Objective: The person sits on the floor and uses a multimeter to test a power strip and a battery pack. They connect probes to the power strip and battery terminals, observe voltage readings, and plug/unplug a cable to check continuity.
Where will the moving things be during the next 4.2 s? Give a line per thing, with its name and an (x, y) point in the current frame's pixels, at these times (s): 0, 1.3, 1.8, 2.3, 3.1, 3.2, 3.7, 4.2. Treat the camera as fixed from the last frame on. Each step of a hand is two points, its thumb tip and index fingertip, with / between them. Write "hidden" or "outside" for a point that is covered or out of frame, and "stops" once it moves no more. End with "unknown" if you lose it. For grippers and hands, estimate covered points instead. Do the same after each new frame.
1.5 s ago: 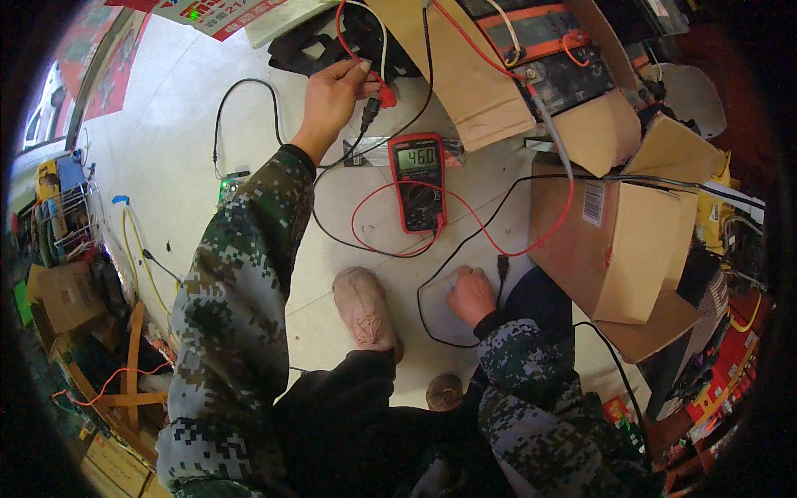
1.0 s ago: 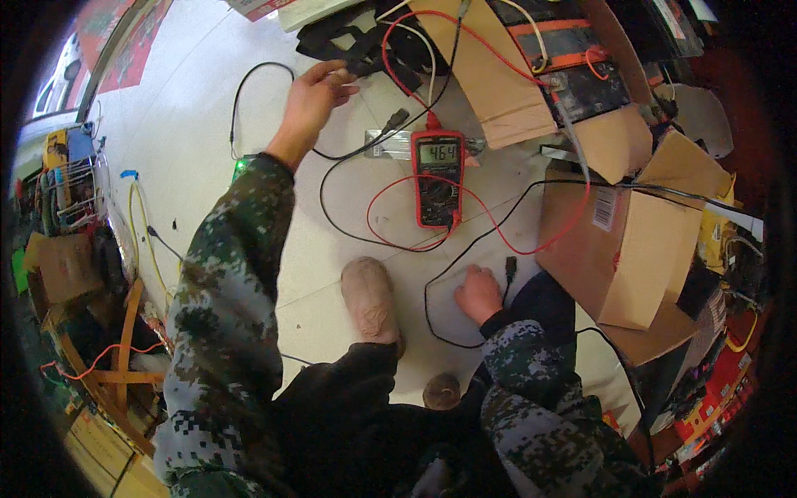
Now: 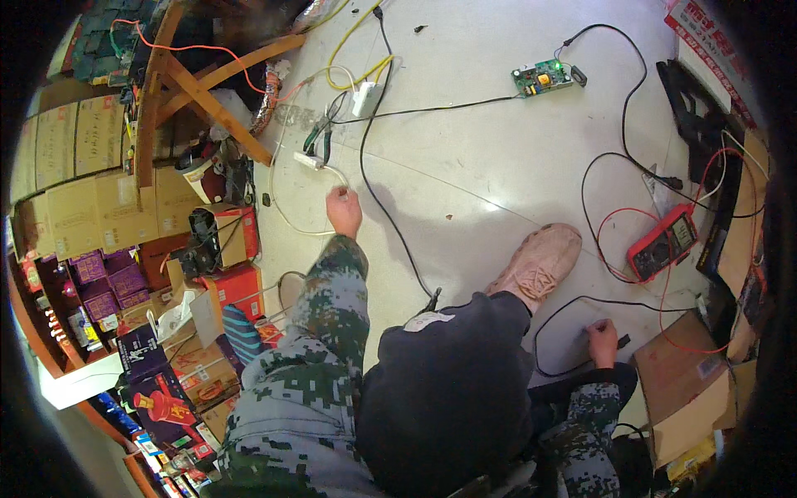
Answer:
white power strip: (309, 161) (309, 161) (358, 195) (373, 196) (498, 213) (446, 185) (487, 203) (487, 203)
black two-prong plug with cord: (311, 147) (333, 173) (371, 207) (373, 198) (504, 261) (509, 257) (511, 219) (507, 222)
left hand: (351, 191)/(345, 187) (426, 190)/(426, 185) (363, 179)/(343, 167) (371, 190)/(370, 188) (481, 185)/(480, 204) (433, 155)/(438, 179) (470, 147)/(463, 118) (666, 173)/(660, 166)
right hand: (589, 328)/(595, 329) (586, 330)/(592, 332) (583, 327)/(588, 329) (584, 325)/(589, 328) (509, 276)/(519, 264) (514, 271)/(524, 259) (516, 257)/(518, 243) (595, 287)/(597, 276)

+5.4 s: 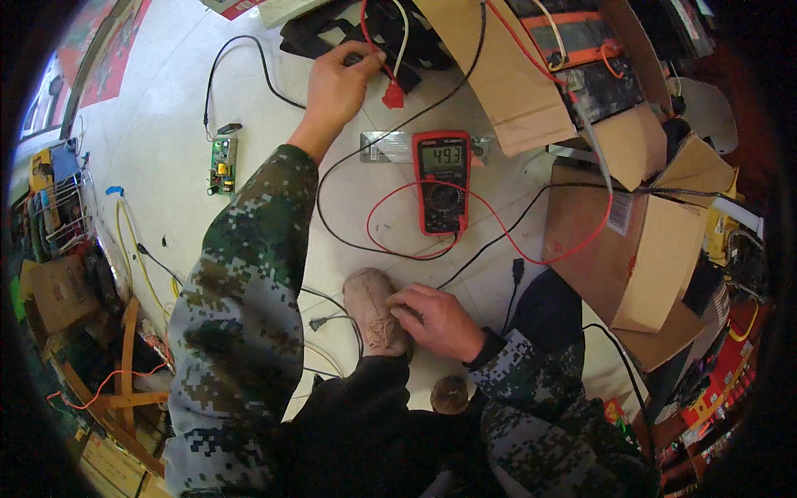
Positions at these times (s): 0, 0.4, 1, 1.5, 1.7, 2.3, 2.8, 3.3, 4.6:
red battery connector with red and white wires: (394, 95) (371, 125) (349, 136) (329, 146) (328, 149) (338, 121) (336, 117) (329, 114) (326, 108)
black charger output plug with cable: (354, 59) (331, 58) (311, 150) (304, 160) (302, 162) (303, 174) (324, 139) stops
left hand: (381, 57)/(375, 60) (371, 61)/(370, 64) (344, 120)/(347, 123) (325, 135)/(327, 135) (321, 135)/(322, 134) (297, 153)/(318, 141) (325, 154)/(332, 131) (340, 145)/(326, 139) (342, 131)/(324, 127)
right hand: (400, 311)/(393, 298) (383, 176)/(385, 158) (358, 108)/(346, 102) (338, 136)/(358, 111) (328, 166)/(331, 129) (349, 109)/(340, 103) (354, 101)/(341, 97) (345, 104)/(337, 102) (342, 99)/(336, 96)

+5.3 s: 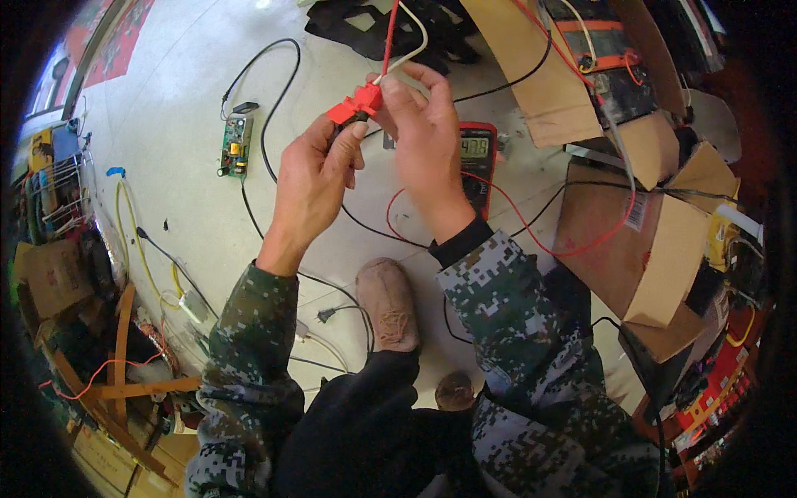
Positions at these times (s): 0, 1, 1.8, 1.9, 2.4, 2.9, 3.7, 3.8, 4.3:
red battery connector with red and white wires: (356, 106) (349, 75) (376, 98) stops
black charger output plug with cable: (344, 126) (331, 97) (362, 117) stops
white power strip: (300, 330) (300, 330) (300, 330) (300, 330) (300, 330) (300, 330) (300, 330) (300, 330) (276, 337)
left hand: (362, 124)/(363, 121) (355, 93)/(349, 86) (386, 266)/(379, 262) (405, 288)/(396, 286) (415, 292)/(400, 296) (404, 285)/(391, 291) (330, 323)/(320, 307) (327, 320)/(319, 307) (274, 313)/(264, 320)
right hand: (391, 81)/(386, 72) (396, 104)/(378, 108) (488, 275)/(493, 281) (512, 269)/(517, 275) (547, 274)/(547, 278) (468, 300)/(477, 296) (471, 299)/(477, 280) (475, 296)/(483, 280) (476, 302)/(481, 290)

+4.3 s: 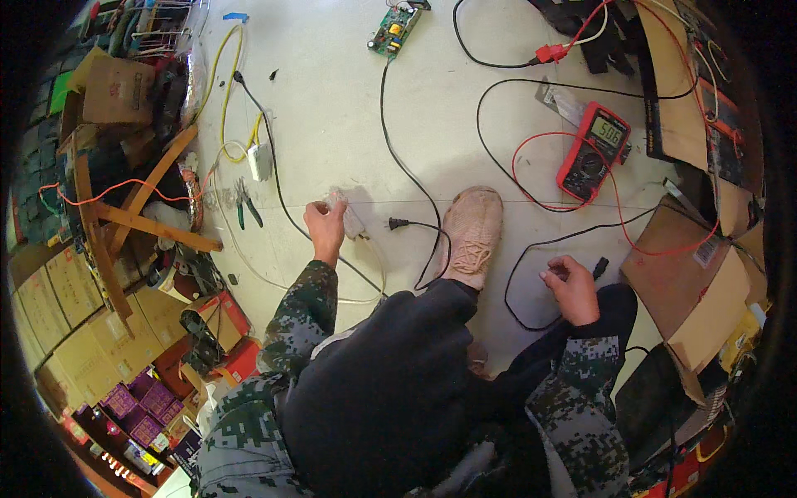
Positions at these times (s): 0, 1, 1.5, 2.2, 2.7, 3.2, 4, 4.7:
white power strip: (347, 215) (397, 183) (514, 179) (542, 171) (443, 138) (465, 140) (529, 162) (544, 162)
black two-prong plug with cord: (397, 223) (373, 204) (413, 180) (453, 187) (475, 178) (489, 185) (438, 200) (439, 199)
left hand: (340, 203)/(323, 207) (376, 191)/(384, 192) (437, 199)/(427, 178) (418, 181)/(429, 171) (338, 136)/(380, 136) (353, 134)/(405, 132) (390, 153)/(432, 145) (395, 154)/(434, 144)
right hand: (545, 274)/(551, 266) (416, 254)/(406, 234) (450, 214)/(449, 173) (485, 204)/(489, 177) (517, 202)/(507, 165) (516, 208)/(523, 181) (470, 217)/(476, 198) (472, 217)/(476, 198)

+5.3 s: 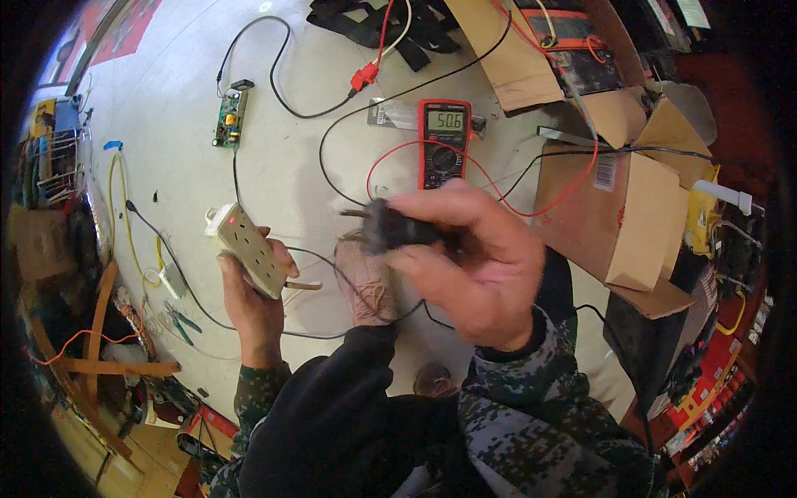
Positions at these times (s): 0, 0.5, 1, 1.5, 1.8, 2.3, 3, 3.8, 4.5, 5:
white power strip: (249, 250) (279, 258) (297, 260) (292, 263) (299, 271) (310, 270) (305, 265) stops
black two-prong plug with cord: (392, 229) (352, 270) (356, 270) (352, 267) (350, 260) (351, 272) (345, 268) stops
multimeter probe with red lead: (575, 98) (575, 98) (575, 98) (575, 98) (575, 98) (575, 98) (563, 85) (566, 83) hidden hidden
left hand: (214, 252)/(261, 228) (242, 257)/(293, 243) (269, 262)/(311, 246) (285, 273)/(304, 246) (336, 296)/(322, 250) (348, 298)/(339, 254) (344, 291)/(336, 253) stops
right hand: (394, 265)/(391, 216) (358, 286)/(358, 261) (356, 286)/(361, 266) (354, 279)/(360, 256) (352, 278)/(365, 259) (360, 286)/(372, 257) (568, 94)/(577, 92) (566, 93)/(580, 86) outside outside

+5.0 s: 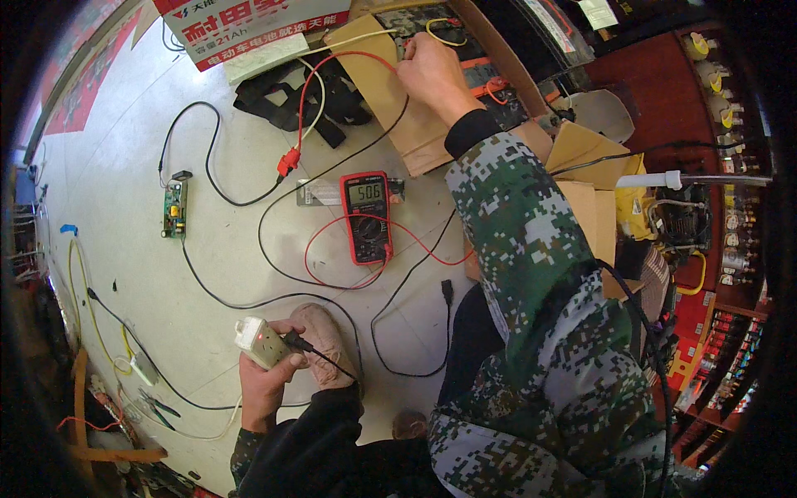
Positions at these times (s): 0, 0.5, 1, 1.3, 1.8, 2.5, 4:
multimeter probe with black lead: (402, 52) (405, 53) (405, 55) (406, 55) (406, 68) (406, 68) hidden
left hand: (300, 360)/(287, 327) (299, 360)/(287, 328) (300, 360)/(288, 328) (300, 360)/(287, 327) (299, 359)/(288, 328) (302, 360)/(290, 328) (246, 333)/(283, 313)
right hand: (408, 63)/(414, 59) (411, 63)/(417, 58) (404, 69)/(422, 61) (407, 68)/(424, 57) (405, 63)/(428, 49) (343, 348)/(347, 323) (307, 354)/(313, 343)

